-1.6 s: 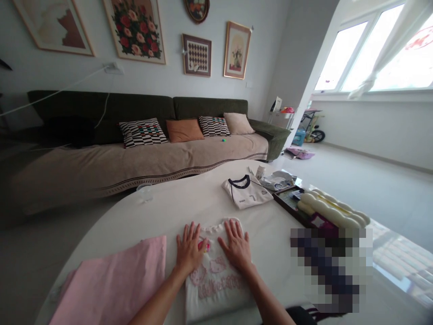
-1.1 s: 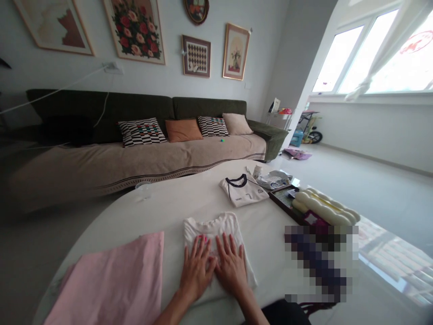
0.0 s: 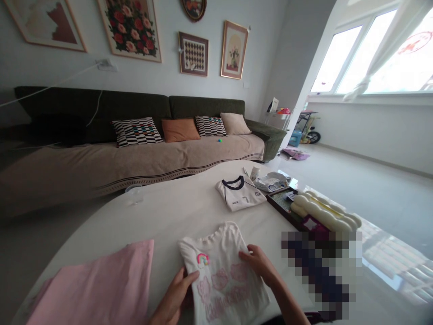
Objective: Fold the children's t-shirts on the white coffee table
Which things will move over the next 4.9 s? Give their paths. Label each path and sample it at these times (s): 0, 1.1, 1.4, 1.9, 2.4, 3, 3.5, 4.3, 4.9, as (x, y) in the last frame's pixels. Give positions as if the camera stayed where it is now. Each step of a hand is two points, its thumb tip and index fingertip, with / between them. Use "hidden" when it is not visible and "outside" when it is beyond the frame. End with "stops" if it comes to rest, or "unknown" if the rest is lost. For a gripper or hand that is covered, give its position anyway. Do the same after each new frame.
white t-shirt with pink print: (223, 278) (242, 191) stops
pink t-shirt: (95, 289) (95, 289) (95, 289) outside (117, 271) (189, 276) (190, 275) (194, 261) (192, 274)
light gray t-shirt: hidden hidden hidden hidden outside outside (74, 316) (71, 306) (71, 306)
left hand: (197, 273)/(201, 263) (184, 226)/(179, 215) (113, 270)/(117, 257) (84, 305)/(98, 295) unknown
right hand: (242, 253)/(240, 253) (234, 207)/(234, 198) (218, 214)/(217, 206) (140, 274)/(146, 257) (166, 201)/(171, 194) (276, 287)/(266, 278) (206, 302)/(208, 274) (226, 209)/(227, 203) (224, 266)/(222, 245)

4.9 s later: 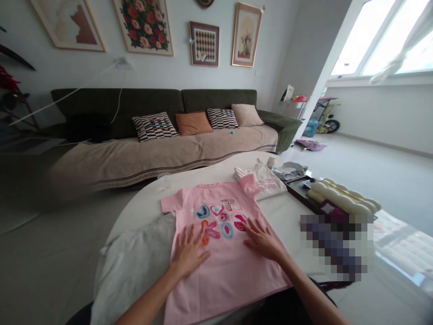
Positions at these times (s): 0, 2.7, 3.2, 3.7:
pink t-shirt: (222, 244) (245, 238) (246, 241) (241, 238)
left hand: (208, 253)/(203, 230) (216, 183)/(214, 182) (215, 208)/(211, 197) (251, 200)/(243, 192)

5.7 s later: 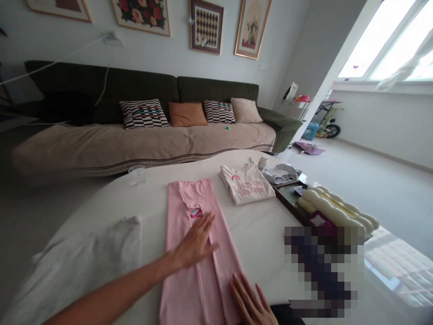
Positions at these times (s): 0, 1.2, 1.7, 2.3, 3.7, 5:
pink t-shirt: (200, 253) (190, 237) (181, 245) (191, 247) (169, 236) (169, 236)
left hand: (216, 248)/(215, 219) (177, 211)/(178, 207) (183, 234)/(186, 214) (182, 231)/(182, 219) (167, 210)/(169, 204) (157, 230)/(159, 218)
right hand: (245, 309)/(229, 289) (217, 208)/(218, 205) (199, 233)/(199, 215) (224, 244)/(229, 235) (200, 223)/(205, 211) (203, 249)/(209, 232)

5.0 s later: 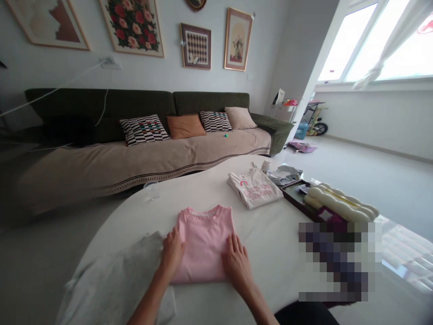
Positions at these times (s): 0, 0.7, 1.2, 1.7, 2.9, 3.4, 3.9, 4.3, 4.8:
pink t-shirt: (204, 244) (253, 226) (257, 186) (258, 190) stops
light gray t-shirt: (115, 284) (115, 284) (115, 284) (115, 284) outside outside outside (168, 199) (201, 274)
left hand: (181, 243)/(180, 231) (229, 233)/(219, 216) (248, 206)/(244, 200) (131, 258)/(134, 250) outside unknown
right hand: (228, 255)/(229, 238) (265, 209)/(259, 205) (251, 193)/(251, 183) (228, 213)/(226, 205) outside outside (260, 254)/(268, 259) (267, 176)/(264, 168) (284, 292)/(275, 277)

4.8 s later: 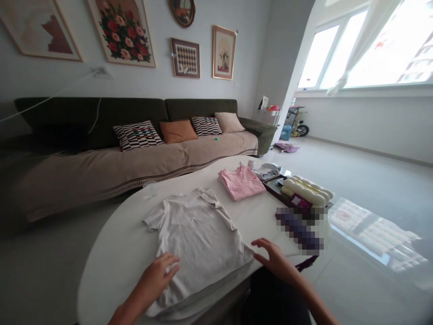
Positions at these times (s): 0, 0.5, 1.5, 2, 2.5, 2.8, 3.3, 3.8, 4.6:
light gray t-shirt: (196, 244) (177, 248) stops
smartphone in red case: (298, 230) (294, 225) (238, 309) (224, 299) (224, 297) stops
right hand: (258, 253)/(253, 245) (295, 236)/(306, 229) outside/(267, 296) outside/(249, 288) outside/(246, 286) outside/(245, 280) outside/(245, 282) outside/(226, 283) (239, 290)/(257, 259)

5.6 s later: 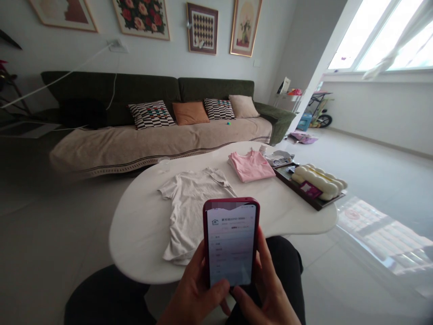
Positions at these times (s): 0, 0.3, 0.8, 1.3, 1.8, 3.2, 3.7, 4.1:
left hand: (227, 281)/(218, 232) (214, 280)/(215, 232) (215, 281)/(216, 233) (222, 278)/(205, 229) (219, 276)/(207, 232) (225, 271)/(203, 229) (218, 267)/(217, 229) (211, 264)/(217, 231)
right hand: (237, 282)/(257, 229) (239, 283)/(257, 229) (234, 282)/(252, 228) (241, 273)/(247, 228) (240, 272)/(247, 228) (250, 263)/(255, 229) (250, 257)/(252, 229) (252, 259)/(253, 230)

